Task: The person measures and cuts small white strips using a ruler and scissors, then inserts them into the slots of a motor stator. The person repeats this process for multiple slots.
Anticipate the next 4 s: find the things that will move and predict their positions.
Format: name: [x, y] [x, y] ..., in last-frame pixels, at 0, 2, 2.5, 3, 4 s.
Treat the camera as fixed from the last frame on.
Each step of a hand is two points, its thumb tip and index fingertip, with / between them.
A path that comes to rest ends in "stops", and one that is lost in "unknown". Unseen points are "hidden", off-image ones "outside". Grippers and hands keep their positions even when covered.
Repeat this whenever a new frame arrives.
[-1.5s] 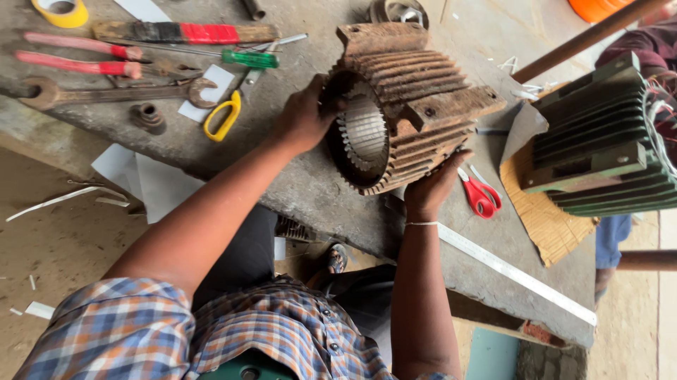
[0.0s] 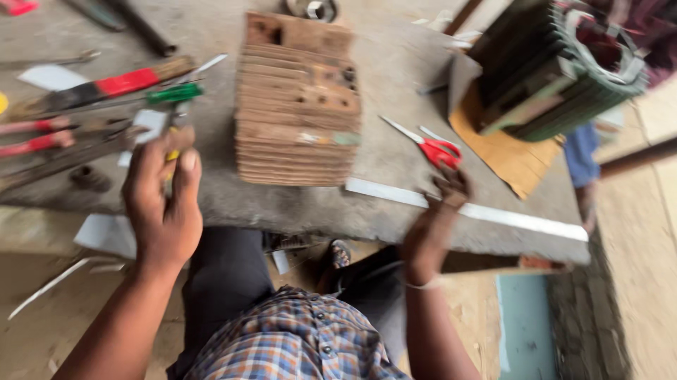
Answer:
red-handled pliers: [53, 132] [53, 132] [53, 132] [58, 125] outside
large rusty wrench: [64, 160] [64, 160] [64, 160] [88, 151] [4, 55]
green-handled screwdriver: [153, 97] [153, 97] [153, 97] [153, 97] [149, 69]
wooden stick with red and black tape: [106, 88] [106, 88] [106, 88] [106, 88] [91, 35]
small metal socket: [91, 178] [91, 178] [91, 178] [91, 178] outside
white paper strip: [53, 77] [53, 77] [53, 77] [53, 77] [56, 46]
left hand: [190, 159]/[185, 142] [226, 226]/[239, 201] [225, 225]/[239, 200] [140, 171]/[44, 120] [44, 60]/outside

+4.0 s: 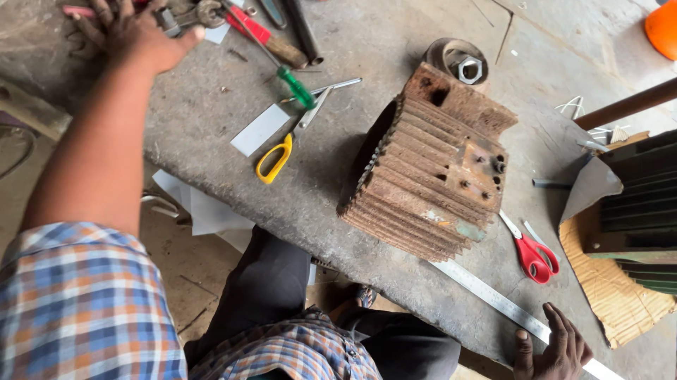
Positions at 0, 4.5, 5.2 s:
left hand: [204, 37]/outside [234, 218]/[257, 218] [254, 240]/[287, 217]
right hand: [519, 329]/[549, 309] [503, 331]/[525, 304] [507, 329]/[526, 301]

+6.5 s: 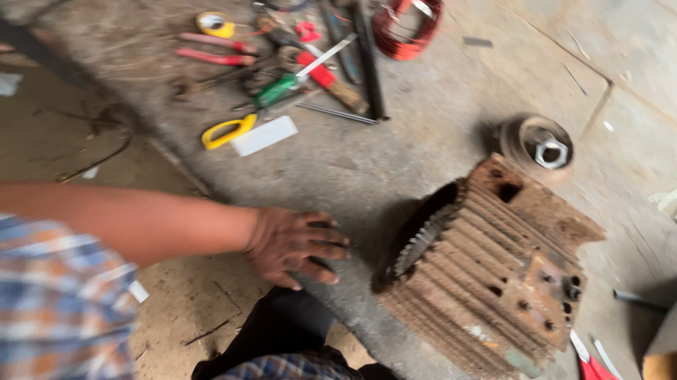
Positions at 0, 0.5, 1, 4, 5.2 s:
left hand: [297, 289]/[335, 278] [303, 281]/[343, 272] [285, 295]/[321, 284] [296, 274]/[334, 290] unknown

